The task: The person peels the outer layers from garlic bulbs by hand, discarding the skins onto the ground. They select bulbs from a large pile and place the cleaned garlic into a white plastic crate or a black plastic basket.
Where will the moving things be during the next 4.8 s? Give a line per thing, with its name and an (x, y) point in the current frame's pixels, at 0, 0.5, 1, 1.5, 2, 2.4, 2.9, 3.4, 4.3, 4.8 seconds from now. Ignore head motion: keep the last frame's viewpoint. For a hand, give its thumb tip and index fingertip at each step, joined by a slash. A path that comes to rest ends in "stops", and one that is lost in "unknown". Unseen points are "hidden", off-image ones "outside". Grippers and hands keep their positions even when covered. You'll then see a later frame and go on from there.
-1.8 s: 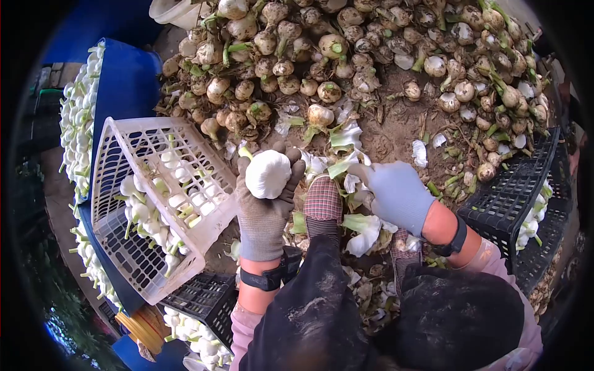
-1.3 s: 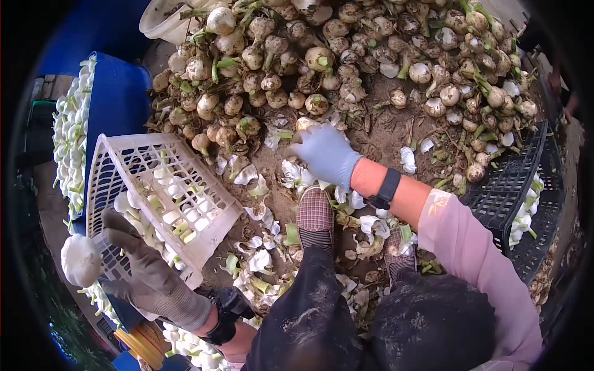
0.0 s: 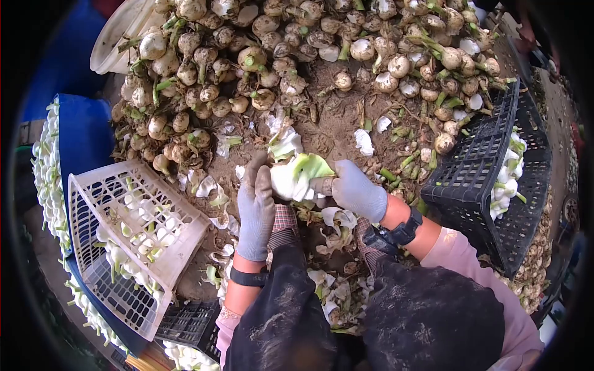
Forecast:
garlic bulb: (287, 181) (267, 201) hidden hidden hidden hidden hidden hidden hidden hidden
garlic bulb: (445, 143) (445, 143) (449, 140) (390, 127) (291, 189) (293, 190) (279, 174) (285, 189) hidden hidden
left hand: (282, 173)/(269, 158) (235, 181)/(256, 177) (91, 283)/(74, 257) (282, 191)/(270, 161) (302, 195)/(288, 164) (301, 198)/(293, 168) (293, 191)/(270, 152) (288, 184)/(282, 164) (82, 291)/(81, 264) (290, 178)/(282, 155)
right hand: (308, 184)/(303, 183) (336, 214)/(336, 206) (411, 138)/(413, 124) (391, 137)/(392, 126) (297, 168)/(306, 190) (306, 177)/(307, 191) (307, 179)/(302, 165) (306, 206)/(293, 197) (390, 70)/(399, 50) (305, 186)/(276, 156)

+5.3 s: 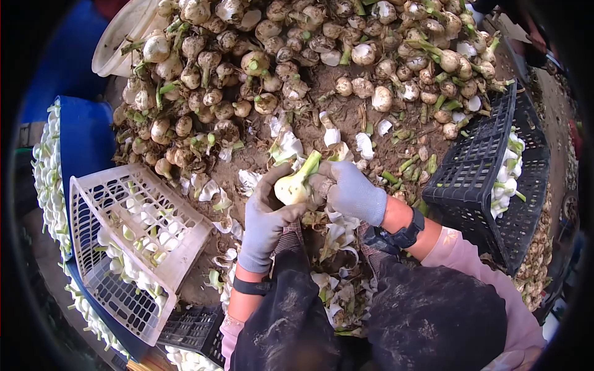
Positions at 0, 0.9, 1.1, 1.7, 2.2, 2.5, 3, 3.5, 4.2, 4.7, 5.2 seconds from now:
garlic bulb: (291, 189) (266, 216) (198, 197) (221, 197) (225, 204) (258, 170) (265, 166) (274, 162) (269, 185) (273, 195) (83, 277)
left hand: (307, 208)/(290, 169) (239, 206)/(260, 200) (173, 203)/(189, 176) (231, 213)/(215, 206) (235, 216)/(221, 210) (185, 235)/(176, 215) (254, 198)/(246, 185) (274, 168)/(269, 152) (263, 208)/(258, 203) (277, 214)/(276, 220) (96, 295)/(79, 277)
right hand: (307, 180)/(307, 188) (311, 191)/(306, 182) (318, 265)/(302, 257) (246, 201)/(240, 185) (250, 197)/(243, 185) (275, 176)/(273, 165) (307, 155)/(290, 129) (292, 174)/(277, 139) (293, 178)/(293, 169) (289, 193)/(292, 185) (324, 231)/(304, 221)

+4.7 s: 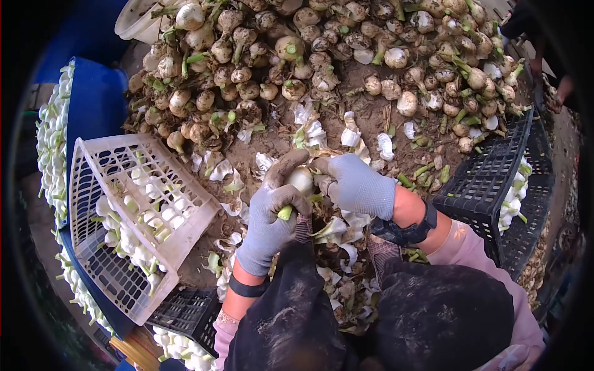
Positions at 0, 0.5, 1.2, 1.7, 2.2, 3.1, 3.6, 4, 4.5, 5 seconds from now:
garlic bulb: (299, 181) (78, 250) hidden hidden hidden hidden hidden hidden hidden hidden
garlic bulb: (290, 48) (290, 48) (290, 48) (288, 47) (300, 165) (301, 163) (290, 190) (266, 171) (286, 169) (56, 261)
left hand: (302, 201)/(302, 206) (92, 271)/(75, 249) (327, 191)/(329, 164) (310, 161)/(303, 140) (314, 172)/(296, 141) (315, 173)/(303, 150) (264, 162)/(289, 163) (238, 163)/(248, 150) (273, 167)/(267, 151) (67, 280)/(63, 213)
right hand: (315, 181)/(316, 174) (341, 224)/(322, 212) (342, 178)/(335, 157) (304, 61)/(293, 43) (305, 143)/(306, 152) (327, 174)/(319, 168) (341, 175)/(343, 161) (322, 189)/(319, 168) (307, 154)/(310, 141) (271, 119)/(263, 105)

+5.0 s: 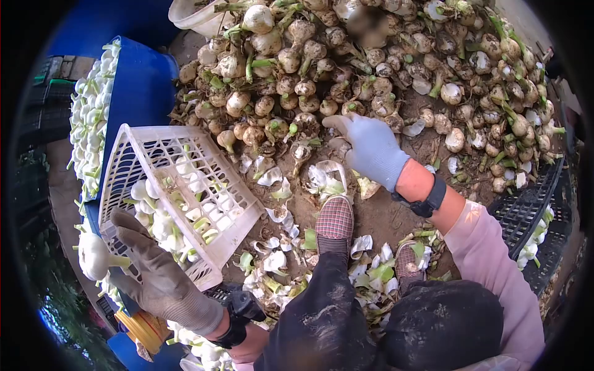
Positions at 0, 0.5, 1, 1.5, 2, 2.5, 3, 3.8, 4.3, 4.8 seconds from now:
garlic bulb: hidden (333, 179) (364, 204) (367, 187) (362, 198) (362, 176) (357, 200) hidden hidden hidden
garlic bulb: (455, 140) (455, 140) (455, 140) (455, 140) (455, 140) (455, 140) (455, 140) (364, 205) (360, 203) (359, 194)
left hand: (108, 277)/(110, 211) (350, 194)/(326, 159) (372, 218)/(362, 180) (358, 200)/(355, 174) (338, 180)/(358, 173) (333, 172)/(344, 163) (342, 202)/(349, 184) (395, 223)/(385, 186) (389, 227)/(376, 182) (391, 210)/(374, 174)
right hand: (336, 142)/(330, 126) (359, 160)/(347, 143) (381, 195)/(377, 201) (392, 197)/(385, 189) (407, 218)/(410, 208) (380, 200)/(385, 179) (402, 187)/(401, 172) (397, 198)/(397, 209) (393, 207)/(397, 200) (391, 207)/(384, 195)

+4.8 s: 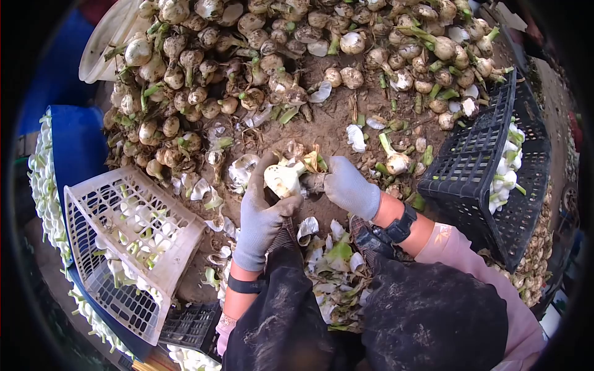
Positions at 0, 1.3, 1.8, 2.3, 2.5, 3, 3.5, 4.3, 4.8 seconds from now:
garlic bulb: (282, 180) (210, 197) (270, 215) hidden hidden hidden hidden hidden hidden
garlic bulb: (397, 163) hidden hidden (391, 166) (326, 175) (288, 184) (269, 166) (155, 183) hidden
left hand: (293, 187)/(272, 155) (185, 198)/(196, 182) (255, 193)/(270, 187) (120, 262)/(92, 239) (321, 207)/(305, 163) (309, 191)/(291, 156) (288, 169)/(261, 135) (122, 201)/(133, 175) (191, 160)/(197, 139)
right hand: (303, 183)/(294, 173) (386, 158)/(384, 146) (325, 130)/(319, 120) (392, 177)/(397, 152) (327, 189)/(326, 144) (301, 169)/(306, 182) (294, 167)/(289, 164) (350, 241)/(343, 231) (389, 78)/(386, 59)

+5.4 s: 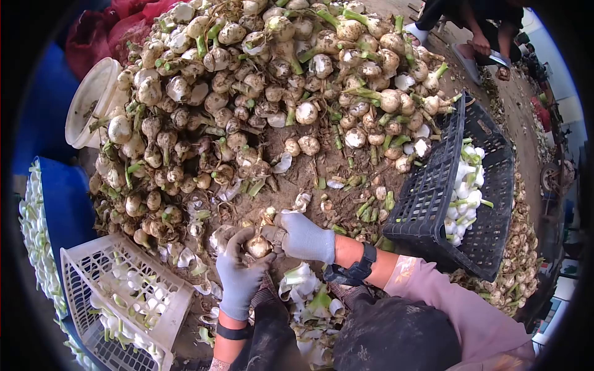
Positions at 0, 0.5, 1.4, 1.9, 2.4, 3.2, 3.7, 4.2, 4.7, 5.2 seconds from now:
garlic bulb: (258, 246) (240, 246) (234, 259) (163, 268) hidden hidden hidden hidden hidden hidden
garlic bulb: hidden hidden hidden hidden (261, 40) (246, 253) (249, 247) (264, 266) (225, 249) (236, 251)
left hand: (270, 255)/(247, 231) (219, 246)/(229, 224) (240, 252)/(244, 246) (152, 279)/(154, 254) (189, 236)/(174, 209) (246, 262)/(240, 236) (248, 255)/(239, 235) (260, 261)/(257, 251) (203, 249)/(217, 236) (249, 261)/(215, 236)
right hand: (261, 231)/(273, 237) (265, 244)/(272, 236) (274, 240)/(273, 230) (283, 244)/(272, 224) (253, 56)/(259, 46) (267, 242)/(270, 240) (267, 247)/(260, 237) (287, 252)/(283, 243) (280, 271)/(266, 250) (248, 252)/(244, 236)

